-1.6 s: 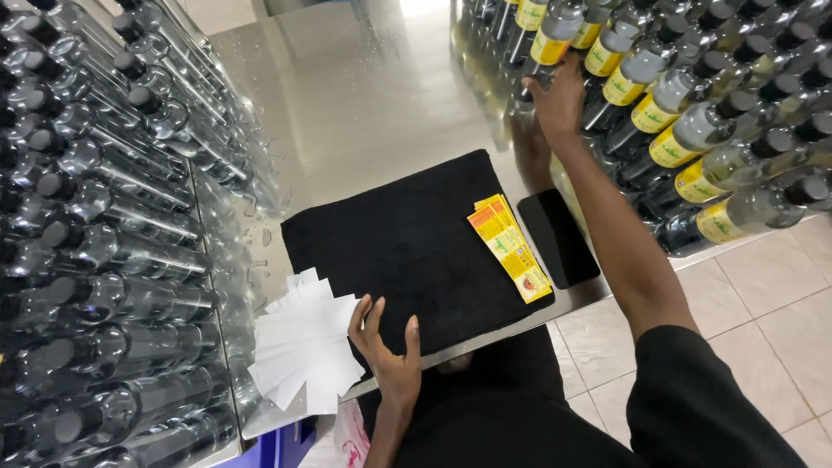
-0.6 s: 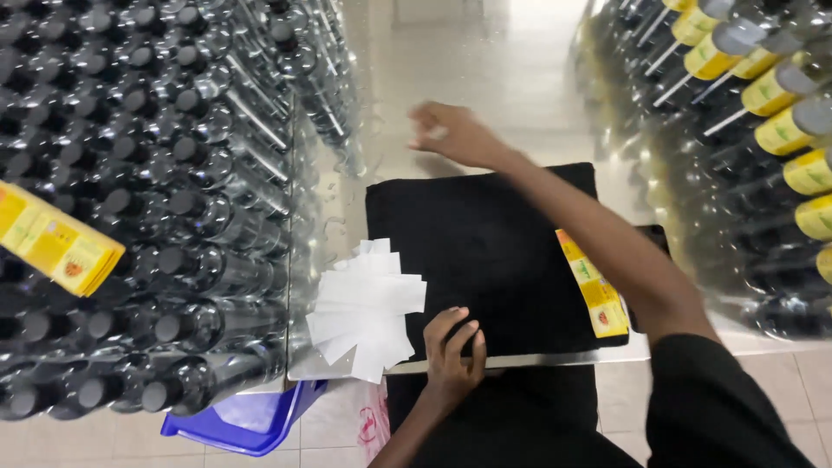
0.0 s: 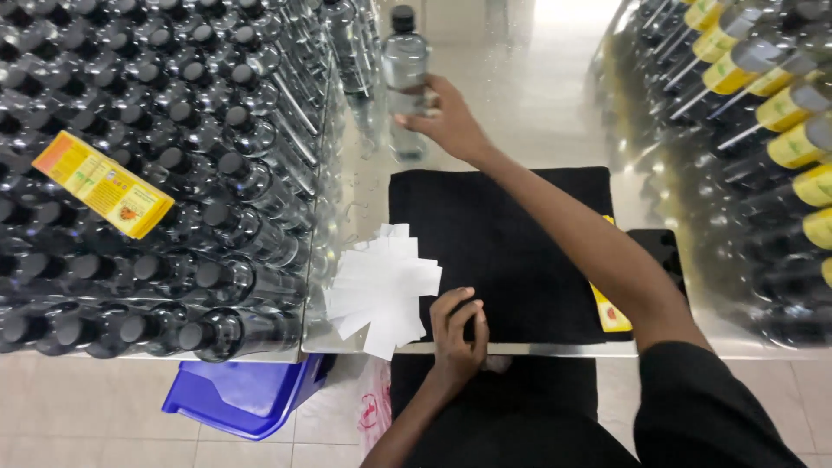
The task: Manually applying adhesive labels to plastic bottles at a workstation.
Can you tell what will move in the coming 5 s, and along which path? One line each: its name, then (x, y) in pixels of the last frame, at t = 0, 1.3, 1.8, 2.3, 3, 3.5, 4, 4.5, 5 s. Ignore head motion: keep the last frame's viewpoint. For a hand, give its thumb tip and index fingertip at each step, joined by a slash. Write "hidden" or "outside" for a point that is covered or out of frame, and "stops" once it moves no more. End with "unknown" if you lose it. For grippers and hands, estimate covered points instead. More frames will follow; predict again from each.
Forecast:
clear plastic bottle with black cap: (406, 86) (528, 260) stops
yellow adhesive label: (610, 307) (610, 307) (610, 307) (610, 307) (617, 269) (614, 285) (617, 301) (626, 318) (599, 344)
white backing paper strip: hidden hidden hidden hidden hidden (598, 287) (598, 302) (606, 321) (568, 298)
left hand: (478, 311)/(479, 301) (512, 271)/(508, 249) (520, 279)/(507, 251) (519, 279)/(507, 249) (544, 275)/(550, 251) (580, 276)/(579, 268) (595, 295)/(592, 285) (611, 312)/(605, 297) (551, 266)/(537, 248)
right hand: (396, 118)/(410, 78) (518, 268)/(536, 251) (525, 272)/(544, 244) (576, 270)/(597, 255) (618, 281)/(620, 281) (626, 295)/(641, 284) (596, 307)/(606, 291) (635, 303)/(630, 304) (651, 345)/(630, 339)

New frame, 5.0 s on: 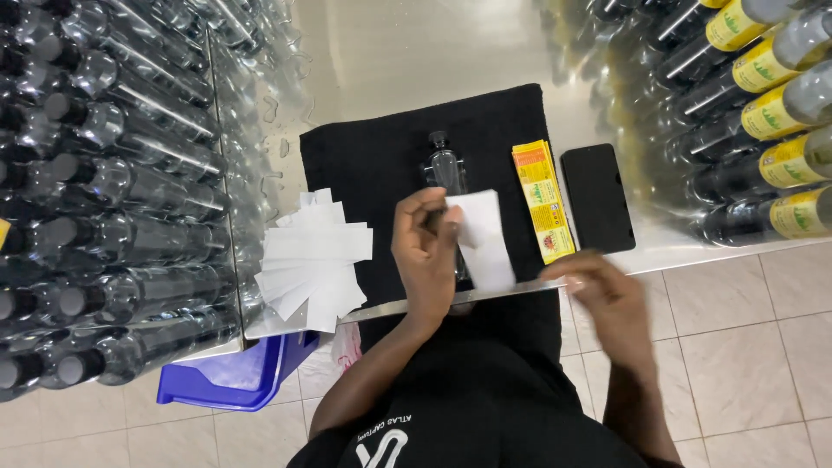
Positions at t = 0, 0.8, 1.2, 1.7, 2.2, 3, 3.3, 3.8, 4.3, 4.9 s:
yellow adhesive label: (504, 287) (532, 278) (482, 269) (459, 251) (480, 196) (440, 233) (445, 235) (462, 228) (448, 179) (443, 158)
white backing paper strip: (482, 239) (527, 279) (493, 278) (340, 245) (308, 247) (308, 247) (308, 247) (308, 247) hidden hidden
left hand: (451, 212)/(439, 192) (553, 310)/(543, 244) (486, 263)/(512, 251) (272, 235)/(295, 218) (370, 236)/(390, 233) (415, 232)/(412, 216) (418, 243)/(412, 225) (440, 241)/(438, 236) (429, 202)/(421, 200) (424, 190)/(419, 177)
right hand: (565, 275)/(550, 270) (539, 277)/(540, 272) (505, 276)/(498, 269) (567, 257)/(562, 249) (552, 245)/(536, 253) (538, 241)/(536, 219) (562, 240)/(532, 261) (500, 236)/(505, 236) (475, 197)/(494, 198) (472, 189)/(478, 176)

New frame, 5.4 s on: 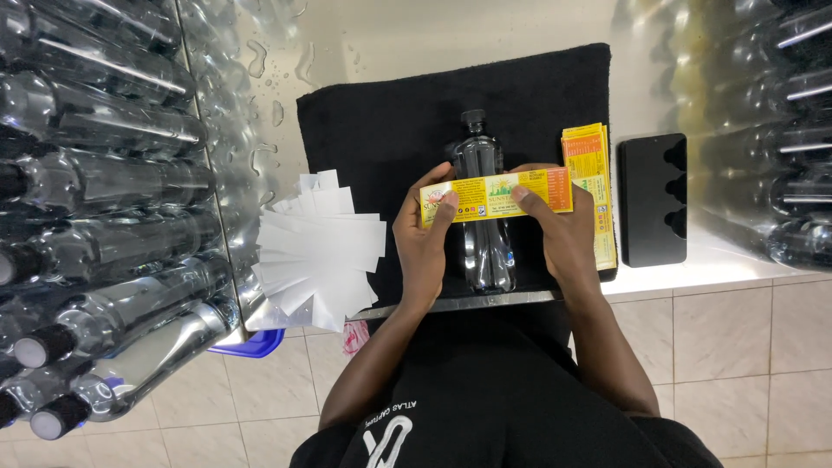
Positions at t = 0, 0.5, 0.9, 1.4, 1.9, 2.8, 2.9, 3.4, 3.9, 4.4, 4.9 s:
clear plastic bottle with black cap: (482, 200) (482, 200) (482, 200) (482, 200) (481, 199) (569, 234) (570, 230) (495, 276) (480, 263) (497, 261) (501, 260)
yellow adhesive label: (497, 196) (495, 195) (495, 194) (495, 194) (496, 193) (577, 295) (572, 276) (516, 338) (507, 316) (515, 270) (514, 280)
left hand: (455, 199)/(447, 173) (454, 198)/(447, 172) (453, 199)/(446, 173) (453, 198)/(451, 181) (463, 195)/(459, 185) (533, 298)/(488, 226) (503, 296)/(474, 269) (476, 287)/(512, 285) (437, 243)/(469, 200) (532, 289)/(492, 195) (553, 307)/(519, 221)
right hand: (512, 193)/(519, 178) (512, 186)/(524, 183) (511, 186)/(525, 183) (508, 184)/(527, 182) (502, 198)/(520, 193) (545, 309)/(533, 260) (535, 303)/(530, 255) (485, 304)/(530, 255) (482, 314)/(516, 280) (538, 310)/(493, 273) (520, 332)/(503, 276)

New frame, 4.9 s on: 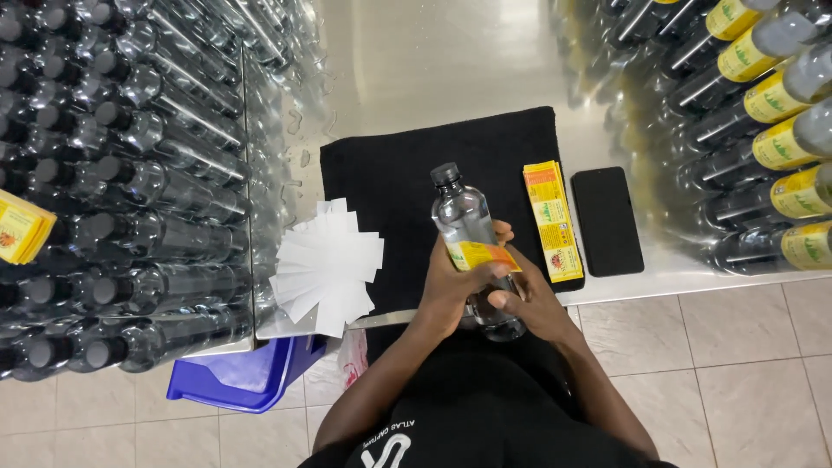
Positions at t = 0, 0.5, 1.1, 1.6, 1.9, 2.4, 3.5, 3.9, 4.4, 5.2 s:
clear plastic bottle with black cap: (476, 252) (473, 250) (478, 251) (461, 250) (458, 252) (462, 252) (683, 81) (699, 18) (699, 10) outside
yellow adhesive label: (481, 256) (475, 258) (481, 262) (465, 256) (457, 261) (463, 262) (686, 83) (702, 16) (701, 6) outside
left hand: (510, 270)/(484, 213) (514, 272)/(489, 217) (475, 246)/(482, 209) (478, 244)/(463, 209) (474, 233)/(482, 212) (485, 230)/(483, 214) (510, 288)/(470, 216) (462, 269)/(442, 234) (457, 265)/(445, 238) (451, 261)/(441, 237)
right hand: (487, 297)/(475, 258) (471, 298)/(491, 260) (482, 297)/(494, 267) (495, 275)/(484, 245) (464, 305)/(457, 267) (470, 305)/(489, 250) (631, 106)/(679, 80) (649, 46)/(689, 42) (649, 44)/(692, 48) (648, 38)/(650, 77)

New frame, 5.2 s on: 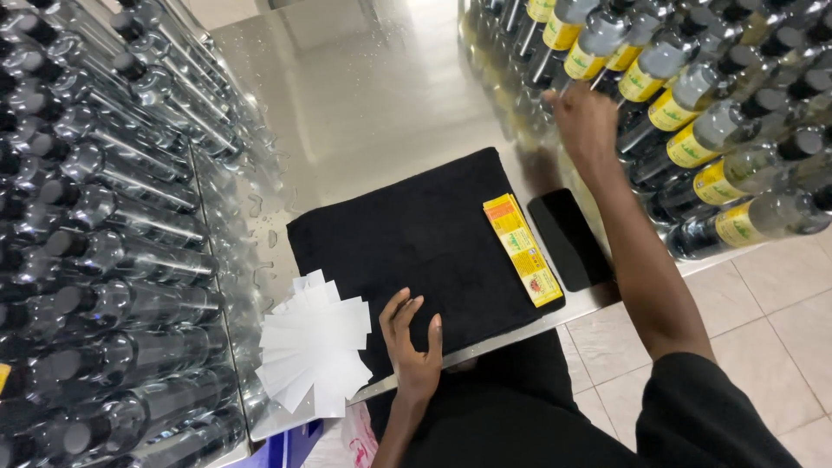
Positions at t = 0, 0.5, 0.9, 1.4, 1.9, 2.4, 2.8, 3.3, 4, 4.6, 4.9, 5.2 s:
clear plastic bottle with black cap: (182, 109) (182, 109) (177, 116) (209, 137) (425, 260) (419, 276) (421, 269) (419, 271) (426, 270) stops
yellow adhesive label: (523, 251) (523, 251) (523, 251) (523, 251) (523, 251) (523, 251) (523, 251) (523, 251) (523, 251) (517, 264) (507, 263) (489, 286)
white backing paper strip: hidden hidden hidden hidden hidden hidden hidden hidden hidden hidden (505, 264) (490, 289)
left hand: (435, 319)/(420, 298) (425, 319)/(413, 302) (419, 324)/(411, 310) (405, 336)/(404, 324) (413, 319)/(400, 292) (419, 300)/(412, 277) (424, 300)/(409, 274) (432, 310)/(410, 282) (405, 322)/(397, 298) outside/(603, 454) outside/(669, 445) (448, 286)/(427, 252)
right hand: (552, 88)/(563, 117) (485, 77)/(486, 64) (191, 152)/(206, 98) (230, 151)/(246, 119) (428, 263)/(440, 238) (422, 280)/(436, 262) (424, 280)/(442, 247) (421, 294)/(438, 251) (501, 275)/(508, 252) (536, 293)/(532, 283) (548, 291)/(550, 278) (526, 308)/(526, 293)

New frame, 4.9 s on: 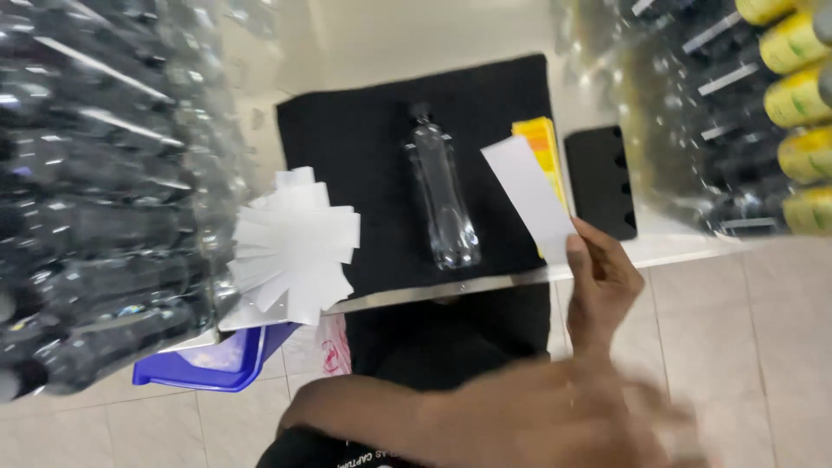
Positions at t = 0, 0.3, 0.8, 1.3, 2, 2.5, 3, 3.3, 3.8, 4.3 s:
yellow adhesive label: (530, 198) (518, 235) (524, 249) (517, 248) (511, 274) (549, 241) (503, 283) (435, 277) (499, 231) (408, 253)
white backing paper strip: (530, 198) (506, 220) (508, 219) (507, 230) (498, 273) (503, 248) (478, 262) (382, 240) (295, 244) (291, 249)
left hand: outside/(690, 446) (464, 211)/(446, 164) (478, 227)/(472, 209) (493, 229)/(490, 214) (477, 223)/(456, 193) (472, 274)/(487, 246) (461, 286)/(490, 250) (331, 230)/(376, 221) (259, 222)/(238, 210) (385, 224)/(387, 211)
right hand: (574, 238)/(579, 224) (543, 253)/(547, 236) (487, 236)/(507, 212) (515, 221)/(518, 213) (560, 237)/(554, 216) (571, 226)/(573, 219) (486, 281)/(484, 263) (490, 266)/(491, 254) (578, 235)/(580, 221) (483, 272)/(466, 266)

